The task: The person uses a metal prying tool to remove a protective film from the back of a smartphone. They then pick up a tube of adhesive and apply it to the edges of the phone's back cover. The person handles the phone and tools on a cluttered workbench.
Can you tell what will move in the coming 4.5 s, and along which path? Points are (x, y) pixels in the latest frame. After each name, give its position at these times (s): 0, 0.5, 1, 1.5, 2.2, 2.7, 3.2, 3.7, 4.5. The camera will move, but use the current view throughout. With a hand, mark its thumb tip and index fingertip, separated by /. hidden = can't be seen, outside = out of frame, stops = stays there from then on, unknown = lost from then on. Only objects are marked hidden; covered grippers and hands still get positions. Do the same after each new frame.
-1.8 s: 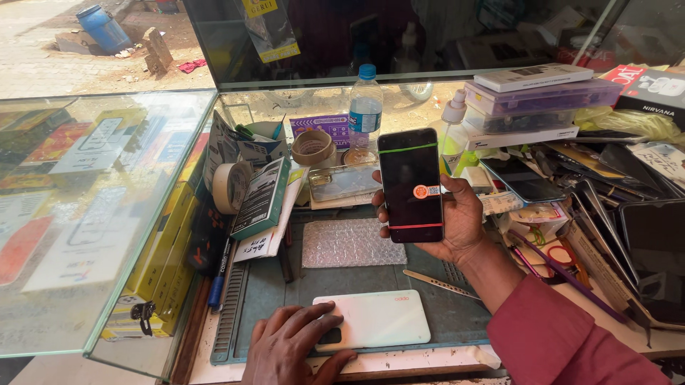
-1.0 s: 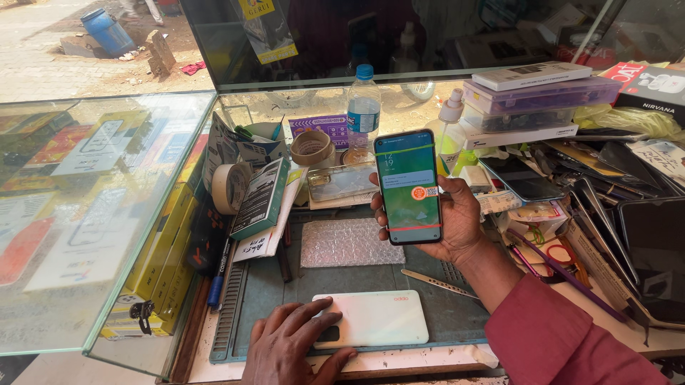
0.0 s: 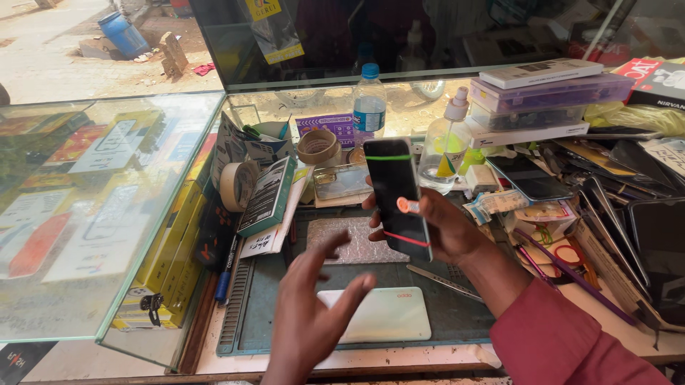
smartphone with exposed back: (397, 200) (353, 215) (378, 253) (379, 262) (375, 260) (376, 261) (374, 261) (387, 266) (363, 248)
green rubber band: (389, 158) (335, 183) (377, 203) (383, 209) (383, 208) (380, 209) (390, 213) (397, 216) (390, 200)
red rubber band: (406, 240) (378, 252) (381, 289) (378, 299) (374, 298) (375, 297) (369, 299) (378, 302) (362, 289)
left hand: (372, 282)/(340, 234) (350, 192)/(365, 170) (384, 250)/(399, 237) (391, 259)/(404, 246) (384, 249)/(401, 247) (384, 250)/(400, 244) (386, 253)/(402, 251) (398, 258)/(412, 260) (357, 229)/(379, 176)
right hand: (421, 202)/(374, 184) (372, 232)/(370, 194) (390, 211)/(390, 198) (393, 219)/(398, 208) (395, 219)/(399, 208) (392, 220)/(397, 210) (406, 219)/(411, 215) (406, 206)/(407, 205) (427, 213)/(430, 221)

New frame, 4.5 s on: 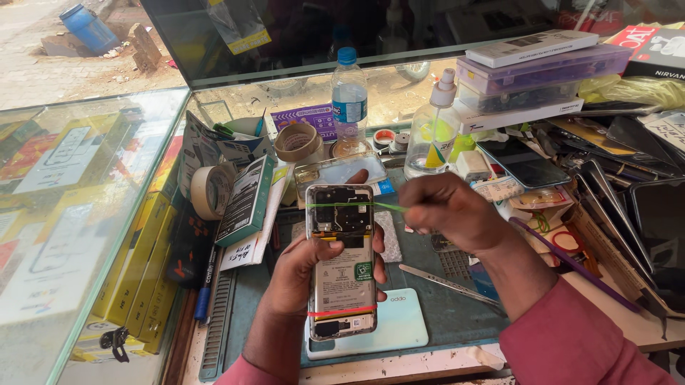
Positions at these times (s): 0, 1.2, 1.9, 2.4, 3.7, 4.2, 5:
smartphone with exposed back: (341, 262) (365, 278) (320, 236) (322, 238) (290, 224) (321, 212) (345, 238)
green rubber band: (369, 205) (434, 207) (445, 226) (453, 239) stops
red rubber band: (341, 312) (357, 328) (343, 273) (339, 281) (448, 243) stops
left hand: (333, 243)/(356, 178) (364, 268)/(395, 243) (313, 225)/(314, 176) (322, 224)/(340, 208) (288, 218)/(283, 182) (315, 215)/(284, 168) (309, 239)/(296, 240)
right hand: (410, 217)/(415, 224) (438, 215)/(439, 206) (374, 265)/(366, 251) (358, 281)/(355, 270) (345, 276)/(335, 207) (352, 266)/(353, 195) (382, 268)/(360, 210)

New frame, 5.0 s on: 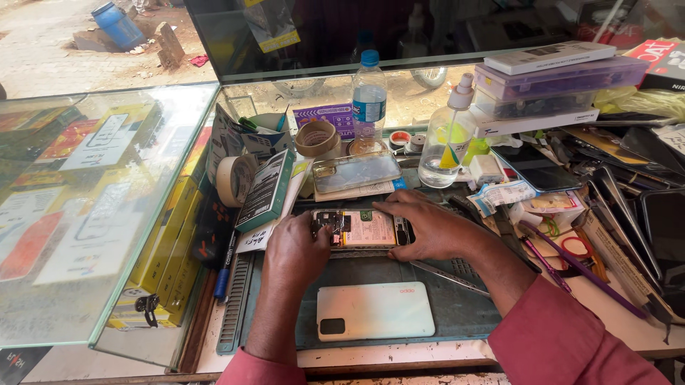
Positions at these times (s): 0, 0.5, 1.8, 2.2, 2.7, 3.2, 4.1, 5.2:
blue and white adhesive tube: (503, 195) (503, 195) (532, 157) (461, 336) outside outside outside outside
left hand: (326, 226)/(313, 227) (330, 228)/(309, 225) (342, 225)/(343, 219) (448, 374)/(438, 320) outside outside outside outside
right hand: (393, 258)/(376, 202) (388, 260)/(374, 208) (534, 162)/(545, 137) (465, 349)/(468, 296) outside outside outside outside

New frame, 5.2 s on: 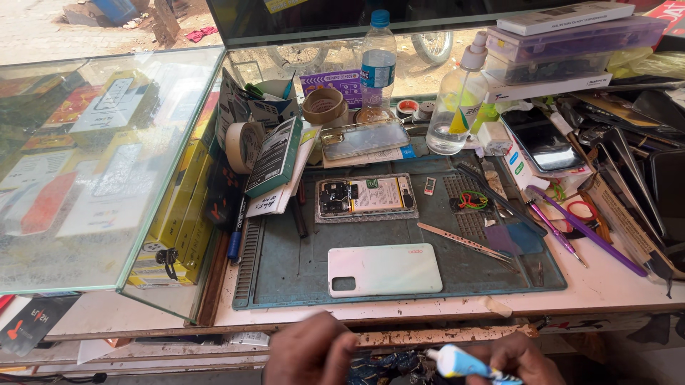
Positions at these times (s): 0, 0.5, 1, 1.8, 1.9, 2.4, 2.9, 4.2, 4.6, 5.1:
white phone back cover with gray inside: (384, 269) (384, 269) (385, 269) (388, 288) (392, 295) (404, 314) (393, 364) (409, 368) stops
blue and white adhesive tube: (471, 366) (480, 337) (484, 334) (501, 305) (486, 303) (493, 309) (437, 325) (418, 343) (420, 343) (426, 342)
small white tube cap: hidden (295, 265) (277, 254) stops
left hand: (352, 334)/(338, 353) (302, 269)/(297, 243) (355, 310)/(361, 238) (375, 309)/(382, 303) (380, 321)/(388, 315) (388, 352)/(341, 262) (342, 342)/(378, 285) (373, 361)/(403, 326) (377, 362)/(406, 325) (375, 366)/(409, 319)
right hand: (478, 369)/(493, 357) (479, 343)/(491, 325) (484, 341)/(488, 309) (505, 311)/(497, 290) (490, 312)/(482, 290) (491, 313)/(478, 294) (431, 340)/(426, 307) (414, 351)/(416, 333) (416, 350)/(422, 334) (424, 350)/(430, 336)

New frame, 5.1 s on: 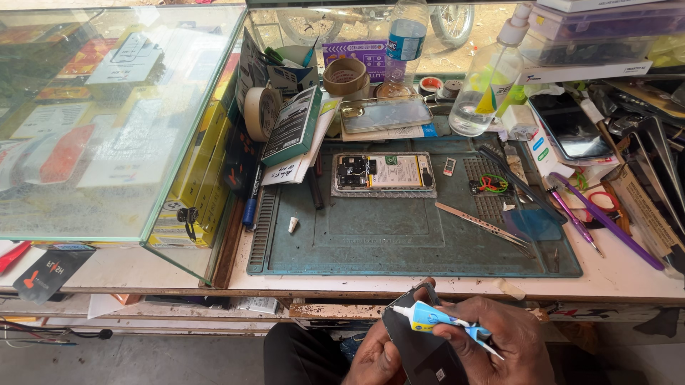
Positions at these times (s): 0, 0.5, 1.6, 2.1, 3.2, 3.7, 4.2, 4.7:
white phone back cover with gray inside: (426, 346) (426, 348) (428, 348) (428, 348) (424, 340) (422, 335) (420, 331) (418, 330)
blue and white adhesive tube: (442, 321) (448, 321) (462, 311) (464, 308) (458, 308) (460, 312) (466, 319) (476, 326)
left hand: (390, 340)/(422, 299) (394, 341)/(423, 292) (396, 346)/(420, 297) (398, 347)/(422, 290) (397, 344)/(411, 279) (394, 336)/(403, 275) (390, 328)/(400, 271) (388, 330)/(396, 268)
right hand: (440, 328)/(445, 315) (446, 329)/(451, 319) (456, 316)/(464, 310) (463, 311)/(465, 309) (456, 314)/(464, 306) (456, 318)/(464, 308) (463, 323)/(470, 315) (472, 329)/(485, 329)

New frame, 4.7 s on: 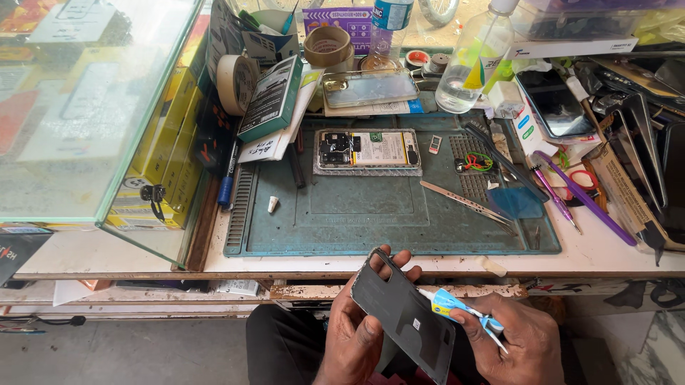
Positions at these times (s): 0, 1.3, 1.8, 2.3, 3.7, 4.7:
white phone back cover with gray inside: (405, 314) (402, 315) (398, 308) (399, 307) (394, 305) (384, 347)
blue and white adhesive tube: (461, 309) (488, 337) (495, 339) (498, 349) outside outside
left hand: (374, 316)/(381, 251) (371, 323)/(376, 249) (368, 319)/(371, 248) (372, 322)/(371, 246) (367, 323)/(364, 244) (343, 288)/(396, 258)
right hand: (458, 312)/(470, 311) (484, 339)/(495, 336) (493, 341)/(502, 337) (494, 351)/(504, 348) outside/(495, 383) outside/(466, 380)

